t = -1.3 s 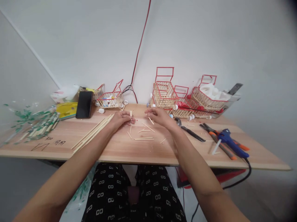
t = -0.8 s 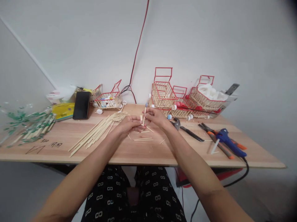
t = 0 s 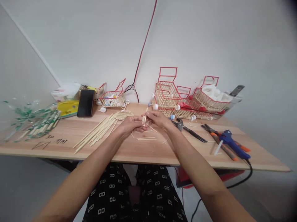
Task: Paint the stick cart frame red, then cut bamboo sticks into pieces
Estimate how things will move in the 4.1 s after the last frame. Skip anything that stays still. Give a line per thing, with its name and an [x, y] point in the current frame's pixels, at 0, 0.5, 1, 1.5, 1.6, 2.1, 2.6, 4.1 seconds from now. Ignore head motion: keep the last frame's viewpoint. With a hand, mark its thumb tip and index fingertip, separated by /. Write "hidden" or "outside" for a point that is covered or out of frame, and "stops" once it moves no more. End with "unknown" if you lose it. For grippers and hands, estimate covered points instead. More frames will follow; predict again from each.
black cutting pliers: [187, 129] [187, 129] [187, 129] [187, 129] [187, 129] [187, 129] [187, 129] [178, 132]
short bamboo stick piece: [143, 119] [144, 121] [146, 121] [146, 121] [145, 121] [143, 118] [144, 119] [140, 113]
bamboo stick: [146, 115] [148, 115] [149, 115] [148, 115] [148, 114] [146, 111] [146, 112] [142, 109]
left hand: [146, 124]/[146, 123] [146, 124]/[146, 123] [149, 126]/[147, 122] [147, 122]/[148, 123] [147, 123]/[147, 123] [146, 121]/[145, 121] [145, 120]/[146, 121] [143, 117]/[141, 118]
right hand: [145, 114]/[144, 119] [144, 117]/[146, 120] [145, 115]/[146, 118] [144, 116]/[146, 118] [144, 117]/[145, 119] [143, 117]/[143, 119] [143, 115]/[144, 118] [180, 124]/[178, 123]

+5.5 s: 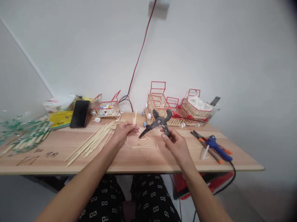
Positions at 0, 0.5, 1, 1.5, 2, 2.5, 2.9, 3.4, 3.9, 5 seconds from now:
black cutting pliers: [159, 123] [143, 118] [142, 119] [142, 122] [142, 125] [141, 125] [141, 125] [143, 131] [149, 127] [154, 138]
short bamboo stick piece: [134, 121] [130, 120] [131, 117] [133, 119] [133, 120] [137, 124] [130, 119] [139, 124] [126, 116] [142, 129]
bamboo stick: [135, 118] [132, 117] [132, 114] [134, 116] [135, 117] [139, 120] [132, 115] [142, 120] [128, 112] [144, 128]
left hand: [137, 125]/[135, 126] [135, 123]/[133, 124] [133, 122]/[131, 121] [134, 124]/[132, 124] [135, 125]/[134, 126] [137, 127]/[135, 127] [133, 123]/[133, 125] [140, 129]/[141, 130] [131, 121]/[130, 122] [143, 133]/[142, 135]
right hand: [162, 134]/[161, 130] [150, 125]/[147, 122] [148, 122]/[142, 125] [147, 120]/[139, 125] [145, 122]/[139, 128] unknown

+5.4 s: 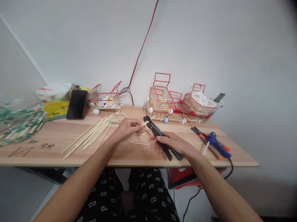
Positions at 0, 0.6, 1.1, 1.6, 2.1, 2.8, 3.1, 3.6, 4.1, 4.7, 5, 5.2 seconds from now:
black cutting pliers: [158, 134] [157, 136] [157, 136] [156, 136] [156, 137] [157, 138] [156, 138] [152, 132] [147, 126] stops
short bamboo stick piece: [144, 124] [143, 125] [143, 126] [143, 127] [142, 128] [143, 128] [143, 129] [141, 125] [139, 123] [137, 120] stops
bamboo stick: [146, 123] [147, 124] [145, 127] [144, 127] [144, 128] [145, 128] [145, 129] [143, 124] [141, 123] [139, 120] stops
left hand: [145, 128]/[144, 129] [144, 129]/[144, 131] [144, 129]/[143, 133] [144, 129]/[144, 134] [144, 131]/[143, 134] [145, 132]/[143, 137] [146, 133]/[142, 137] [143, 128]/[141, 132] [140, 126]/[139, 130] [138, 123]/[137, 127] stops
right hand: [156, 138]/[153, 143] [153, 139]/[157, 146] [153, 140]/[157, 147] [152, 140]/[157, 147] [152, 141]/[157, 149] [154, 141]/[155, 149] [153, 141]/[156, 150] [151, 135]/[153, 142] [149, 129]/[156, 141] [147, 127]/[153, 139] [148, 127]/[152, 138] [149, 128]/[153, 138]

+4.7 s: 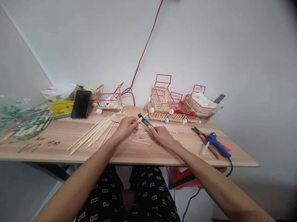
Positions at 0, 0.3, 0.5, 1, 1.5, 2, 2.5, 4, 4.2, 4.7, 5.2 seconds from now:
black cutting pliers: [147, 123] [148, 122] [148, 124] [151, 118] [155, 116] [156, 118] [155, 116] stops
short bamboo stick piece: [139, 120] [140, 119] [141, 120] [136, 119] [135, 114] [136, 116] stops
bamboo stick: [140, 120] [142, 119] [142, 120] [137, 119] [135, 115] [136, 117] stops
bamboo stick offcut: hidden hidden hidden [156, 189] [156, 189] [156, 189] hidden [128, 129] [127, 129] hidden hidden
left hand: [140, 122]/[139, 127] [141, 121]/[139, 127] [141, 122]/[139, 127] [136, 121]/[135, 126] [133, 116]/[133, 119] [144, 127]/[147, 125] [153, 193]/[151, 195] [125, 133]/[124, 134] [125, 128]/[125, 129] [136, 118]/[135, 117] [136, 117]/[135, 116]
right hand: [148, 126]/[154, 138] [149, 126]/[153, 137] [150, 128]/[154, 138] [153, 122]/[156, 133] [159, 119]/[157, 131] [160, 119]/[157, 131] [159, 120]/[156, 131] stops

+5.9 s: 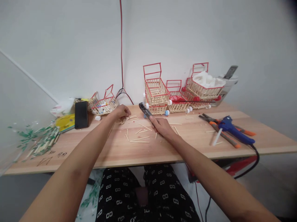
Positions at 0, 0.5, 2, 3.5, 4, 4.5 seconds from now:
left hand: [130, 117]/[130, 116] [130, 118]/[132, 117] [141, 126]/[143, 127] [136, 133]/[138, 133] [124, 134]/[126, 131] [120, 132]/[119, 134]

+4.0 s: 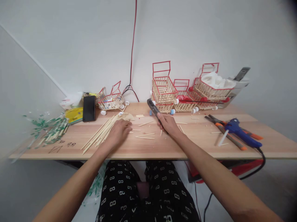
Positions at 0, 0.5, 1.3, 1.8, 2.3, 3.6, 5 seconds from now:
left hand: [130, 129]/[132, 126] [126, 126]/[126, 128] [123, 128]/[124, 129] [118, 133]/[117, 136] [120, 132]/[120, 134] [116, 117]/[116, 118] [137, 114]/[138, 115]

